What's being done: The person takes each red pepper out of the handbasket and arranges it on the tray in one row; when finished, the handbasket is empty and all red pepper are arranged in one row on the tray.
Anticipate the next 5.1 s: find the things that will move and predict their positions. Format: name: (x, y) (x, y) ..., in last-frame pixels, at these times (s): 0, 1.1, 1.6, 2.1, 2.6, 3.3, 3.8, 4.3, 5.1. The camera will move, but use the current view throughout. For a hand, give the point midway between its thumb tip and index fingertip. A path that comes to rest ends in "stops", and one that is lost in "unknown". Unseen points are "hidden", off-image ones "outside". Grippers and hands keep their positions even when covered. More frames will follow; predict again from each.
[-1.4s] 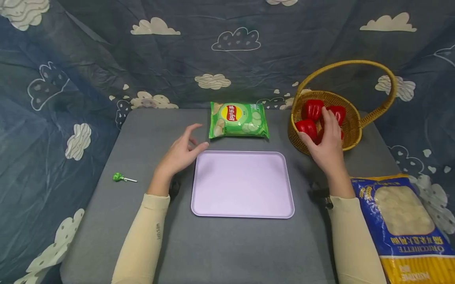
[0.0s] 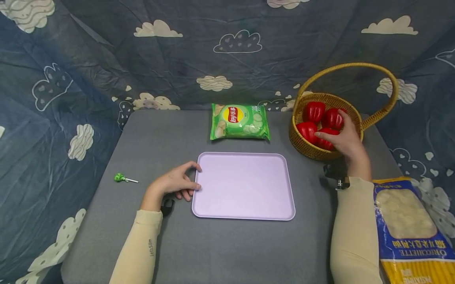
red bell pepper: (327, 138) (325, 135) (325, 135) (327, 132) (330, 127) (294, 130) (262, 135) (231, 151) (212, 160)
right hand: (333, 121) (331, 129) (331, 129) (336, 125) (337, 121) (302, 123) (269, 129) (237, 145) (217, 154)

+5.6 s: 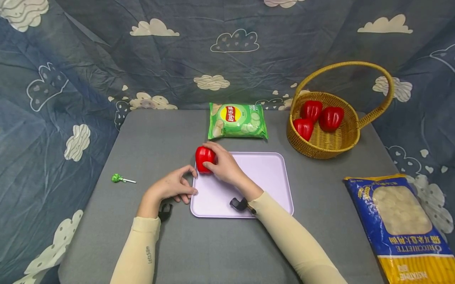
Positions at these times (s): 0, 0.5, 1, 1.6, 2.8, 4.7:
right hand: (211, 153) (211, 153) (229, 132) (312, 100) (318, 113) (307, 124)

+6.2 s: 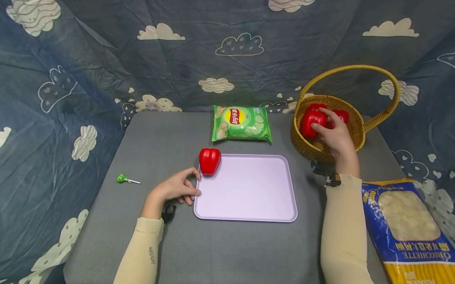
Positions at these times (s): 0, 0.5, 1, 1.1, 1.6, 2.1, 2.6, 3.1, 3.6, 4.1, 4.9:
red bell pepper: (313, 123) (306, 124) (274, 133) (268, 136) (242, 153) (233, 161) stops
right hand: (321, 115) (312, 116) (281, 127) (274, 130) (247, 147) (238, 155) (237, 156) (237, 157) (237, 157) (249, 145) (304, 119)

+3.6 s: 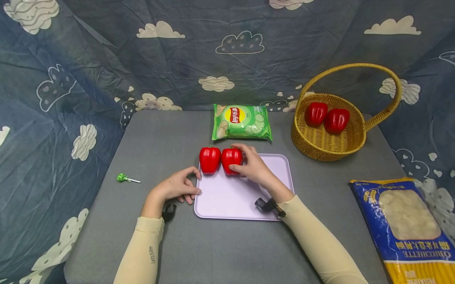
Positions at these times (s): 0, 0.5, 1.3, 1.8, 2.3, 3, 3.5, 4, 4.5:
right hand: (238, 156) (250, 144) (305, 118) (346, 106) (358, 98) (345, 108) (343, 112) stops

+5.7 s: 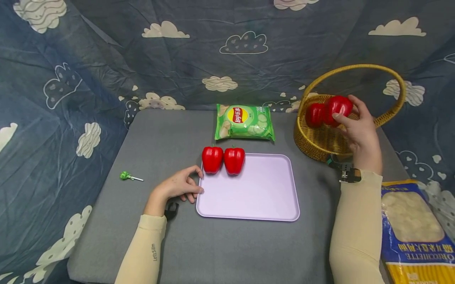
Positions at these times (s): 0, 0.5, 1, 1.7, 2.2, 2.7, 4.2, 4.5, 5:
red bell pepper: (337, 110) (317, 119) (287, 138) (259, 157) (257, 161) stops
right hand: (344, 105) (325, 113) (295, 133) (266, 153) (263, 157) (263, 158) (340, 93) (338, 93) (330, 101)

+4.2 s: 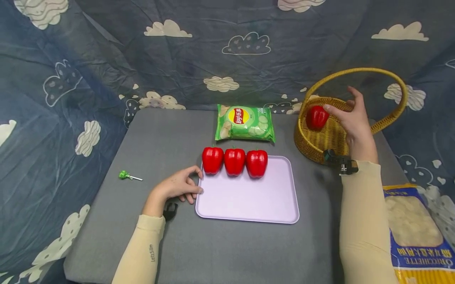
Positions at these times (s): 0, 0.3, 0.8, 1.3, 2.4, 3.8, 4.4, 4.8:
red bell pepper: (317, 118) (317, 118) (317, 118) (318, 117) (318, 117) (319, 116) (320, 113) (327, 107)
right hand: (342, 95) (339, 96) (331, 103) (328, 107) (325, 110) (325, 111) (327, 108) (334, 101)

